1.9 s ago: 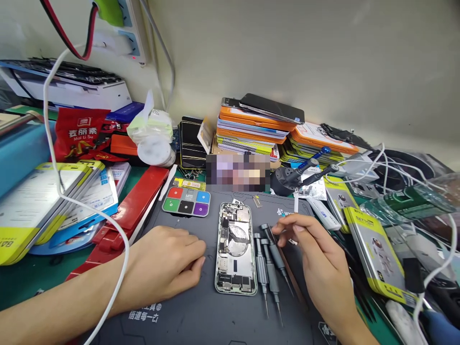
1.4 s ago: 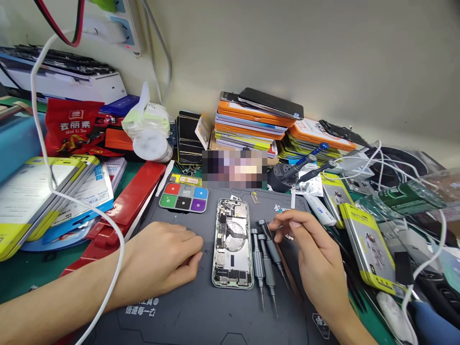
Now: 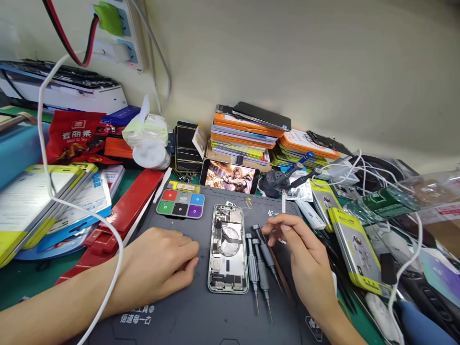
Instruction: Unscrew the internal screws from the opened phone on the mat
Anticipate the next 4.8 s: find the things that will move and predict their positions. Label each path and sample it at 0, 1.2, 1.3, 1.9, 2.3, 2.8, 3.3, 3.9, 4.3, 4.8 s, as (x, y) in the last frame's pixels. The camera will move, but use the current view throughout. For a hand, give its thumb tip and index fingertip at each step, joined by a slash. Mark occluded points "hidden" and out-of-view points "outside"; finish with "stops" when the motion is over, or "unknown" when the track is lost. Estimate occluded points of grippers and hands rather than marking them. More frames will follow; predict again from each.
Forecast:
white cigarette: (284, 203) (285, 204) (285, 205) (285, 203) (284, 203) (285, 203) (289, 202) (313, 209) (325, 201) (329, 204)
right hand: (282, 222)/(269, 223) (283, 222)/(270, 224) (284, 222)/(270, 224) (284, 220)/(272, 221) (284, 219)/(272, 221) (284, 219)/(273, 221) (289, 219)/(279, 218) (310, 213)/(315, 212) (316, 211)/(314, 201) (322, 209)/(315, 202)

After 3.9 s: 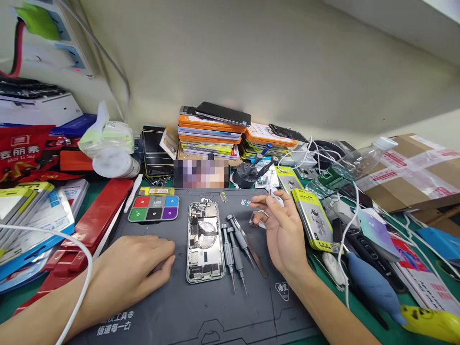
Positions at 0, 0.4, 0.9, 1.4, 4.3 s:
white cigarette: (271, 191) (279, 182) (281, 184) (277, 187) (268, 193)
left hand: (169, 253)/(157, 270) (169, 251)/(158, 269) (169, 249)/(158, 267) (168, 250)/(158, 268) (174, 248)/(192, 232)
right hand: (267, 194)/(274, 193) (271, 191)/(272, 184) (274, 190)/(272, 184) (272, 191)/(269, 189) (268, 198)/(262, 197)

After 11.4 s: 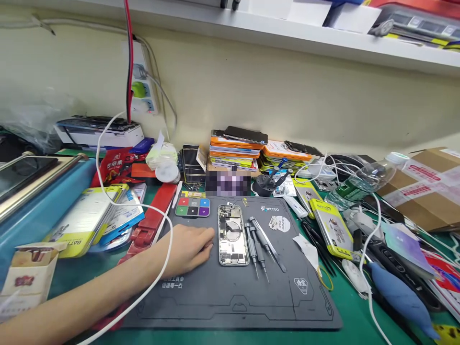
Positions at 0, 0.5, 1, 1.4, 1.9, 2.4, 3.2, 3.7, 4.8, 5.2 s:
white cigarette: hidden (279, 191) (263, 200) stops
left hand: (207, 243)/(205, 247) (212, 242)/(200, 250) (211, 240)/(200, 253) stops

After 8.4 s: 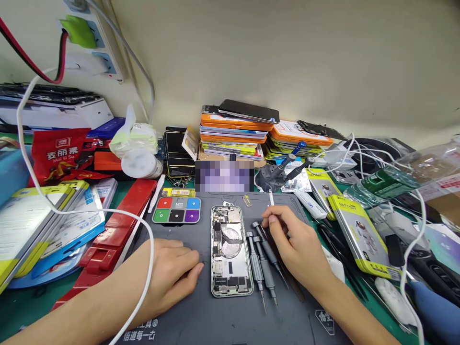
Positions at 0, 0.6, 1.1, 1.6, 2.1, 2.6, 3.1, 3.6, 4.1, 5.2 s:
white cigarette: (272, 198) (281, 196) (281, 197) (281, 198) (279, 199) (279, 197) (286, 198) (290, 191) (284, 190) (292, 189)
right hand: (271, 216)/(264, 217) (278, 215)/(272, 215) (279, 216)/(271, 216) (278, 216)/(270, 217) (277, 217)/(269, 218) (275, 217)/(267, 217) (288, 210)/(281, 217) (288, 204)/(283, 206) (283, 204)/(283, 207) (289, 197)/(283, 189)

